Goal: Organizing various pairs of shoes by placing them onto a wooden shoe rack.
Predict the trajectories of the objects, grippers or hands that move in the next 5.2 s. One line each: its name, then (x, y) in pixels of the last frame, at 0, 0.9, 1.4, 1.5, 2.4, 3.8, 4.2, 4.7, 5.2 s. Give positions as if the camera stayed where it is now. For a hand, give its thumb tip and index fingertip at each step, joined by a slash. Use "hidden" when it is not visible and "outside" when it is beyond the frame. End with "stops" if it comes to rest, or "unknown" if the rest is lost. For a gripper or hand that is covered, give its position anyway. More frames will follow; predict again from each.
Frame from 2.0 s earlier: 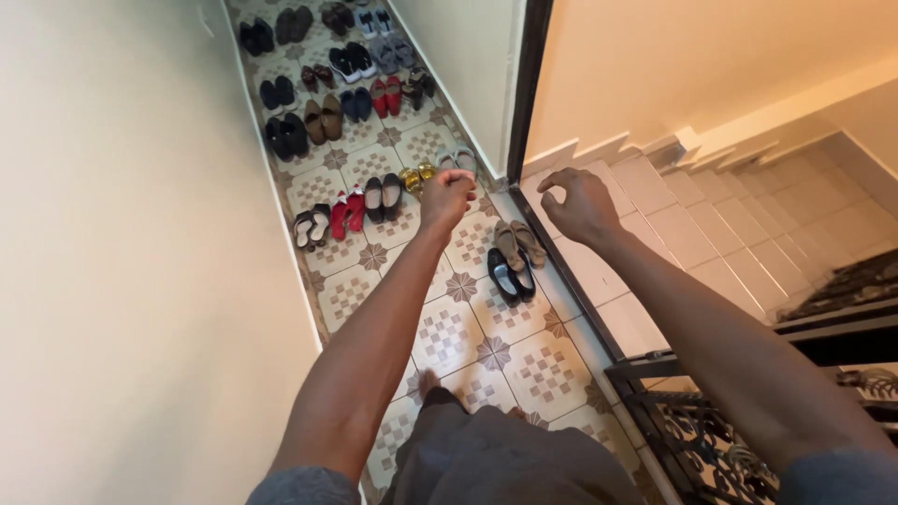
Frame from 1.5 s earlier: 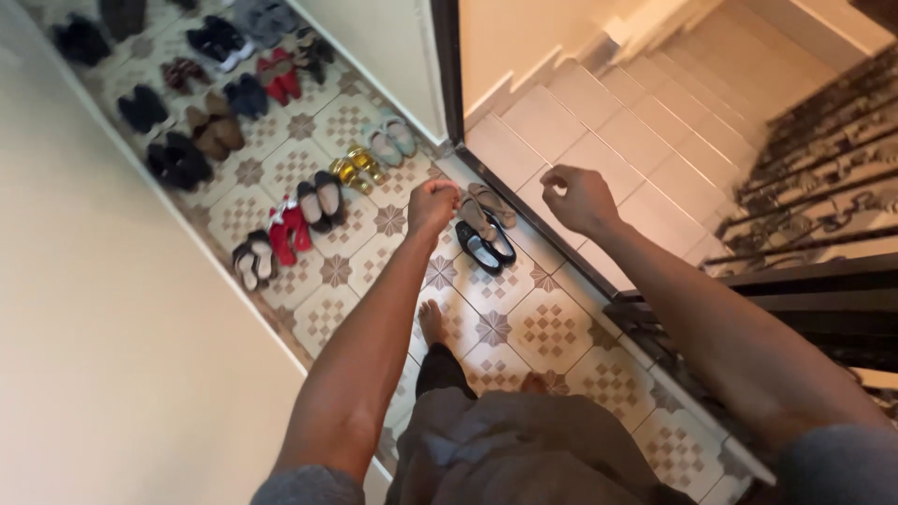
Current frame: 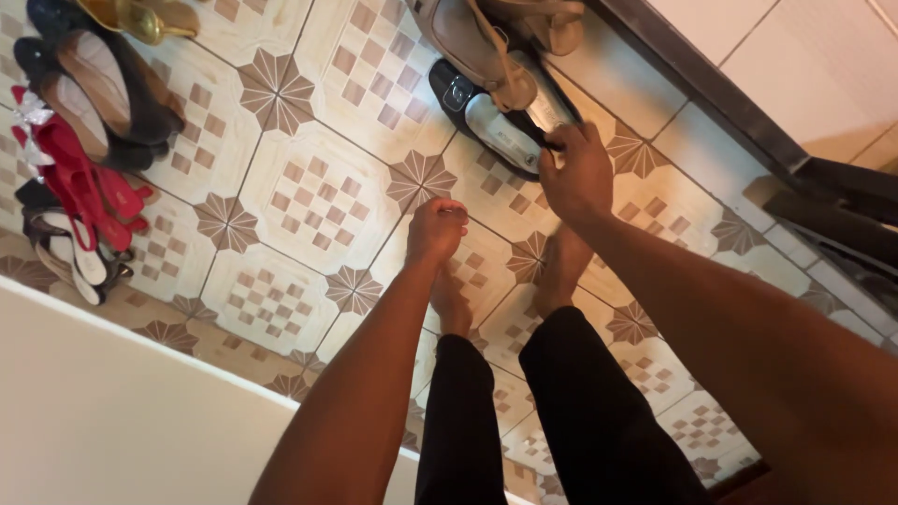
black buckled loafer: (485, 123) (485, 123) (485, 123) (485, 123) (497, 129) outside hidden hidden hidden
tan heeled sandal: (470, 45) (411, 19) (353, 2) outside outside outside outside outside hidden
tan heeled sandal: (536, 20) (536, 20) outside outside outside stops
left hand: (463, 210)/(464, 212) (445, 31)/(459, 53) (388, 32)/(376, 37) (384, 29)/(372, 32) (471, 120)/(436, 58) unknown
right hand: (542, 157)/(553, 143) (469, 67)/(457, 45) (530, 14)/outside (506, 17)/outside (541, 161)/(561, 153) unknown

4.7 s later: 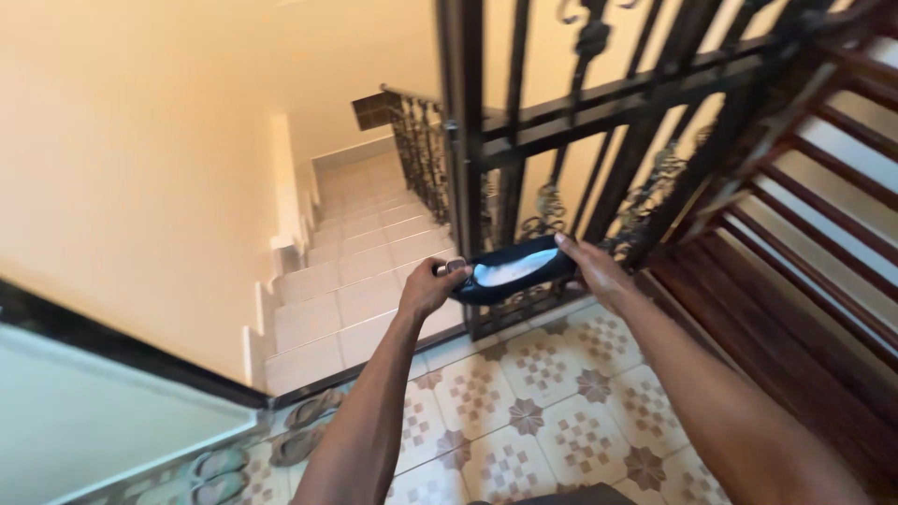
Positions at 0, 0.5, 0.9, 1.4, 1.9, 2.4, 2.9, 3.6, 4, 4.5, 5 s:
black buckled loafer: (511, 271) (795, 161) outside outside outside outside outside outside outside outside outside
left hand: (468, 271)/(448, 268) (670, 176)/(633, 178) (797, 107)/(776, 114) (862, 43)/(849, 39) (897, 23)/(890, 12) outside outside outside outside outside outside
right hand: (563, 236)/(556, 256) (814, 147)/(793, 165) outside outside outside outside outside outside outside outside outside

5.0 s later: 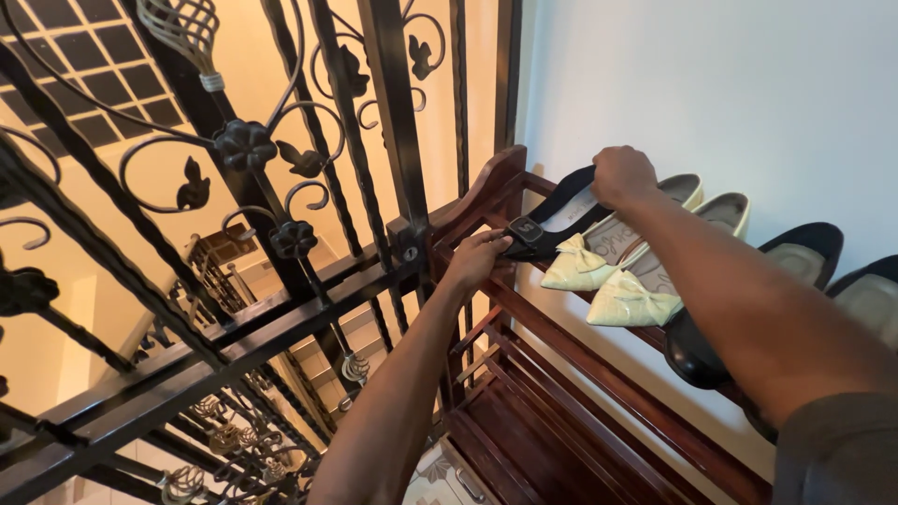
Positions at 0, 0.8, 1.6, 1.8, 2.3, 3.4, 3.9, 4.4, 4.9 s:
black buckled loafer: (557, 216) (557, 241) (557, 241) (557, 241) hidden hidden hidden hidden hidden
left hand: (507, 237)/(515, 235) (480, 238)/(486, 240) (363, 289)/(371, 295) (292, 332)/(304, 335) outside outside outside outside outside
right hand: (599, 183)/(600, 175) (582, 189)/(584, 148) (460, 223)/(434, 190) (385, 272)/(350, 241) (135, 426)/(78, 415) outside outside outside outside

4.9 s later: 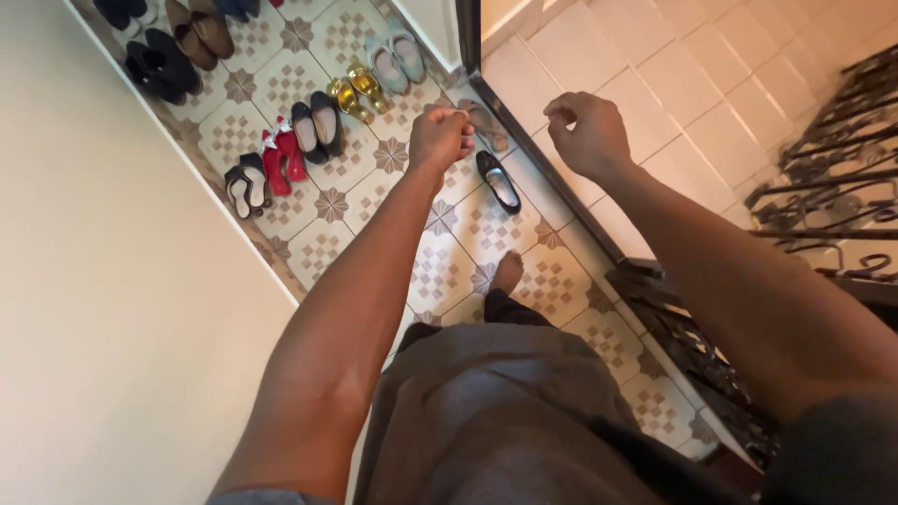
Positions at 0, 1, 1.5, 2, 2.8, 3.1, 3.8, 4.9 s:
black buckled loafer: (498, 182) (498, 182) (498, 182) (501, 193) (545, 103) (548, 86) (607, 171) outside
left hand: (463, 113)/(466, 118) (461, 169)/(463, 173) (474, 191)/(475, 194) (480, 168)/(462, 161) (497, 34)/(505, 39) (495, 3)/(506, 13) (572, 68)/(578, 79) outside
right hand: (554, 112)/(549, 107) (515, 199)/(524, 199) (513, 201)/(520, 208) (538, 212)/(537, 216) (619, 117)/(617, 117) (618, 101)/(615, 91) (667, 249)/(665, 224) outside

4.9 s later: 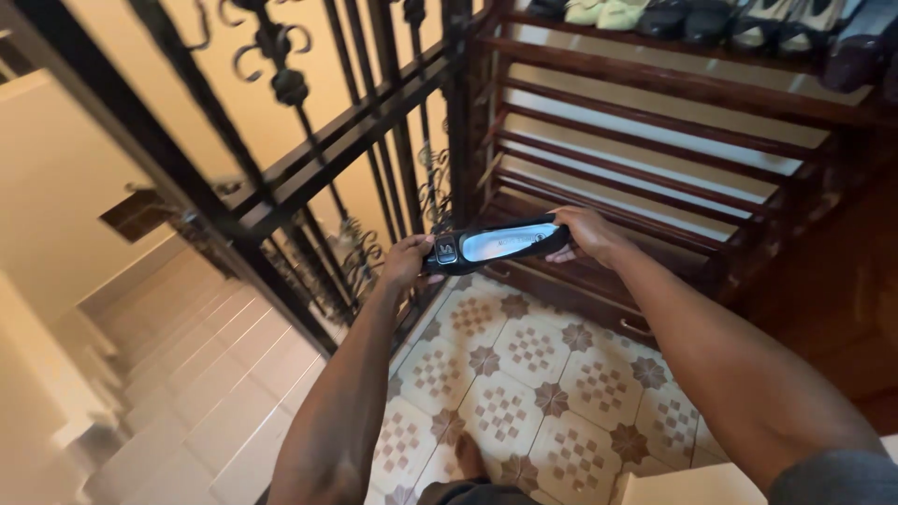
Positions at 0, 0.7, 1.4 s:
black buckled loafer: (495, 245) (528, 109) (514, 17)
left hand: (429, 237)/(438, 239) (469, 140)/(481, 138) (463, 67)/(466, 61)
right hand: (556, 216)/(542, 218) (567, 80)/(577, 75) outside

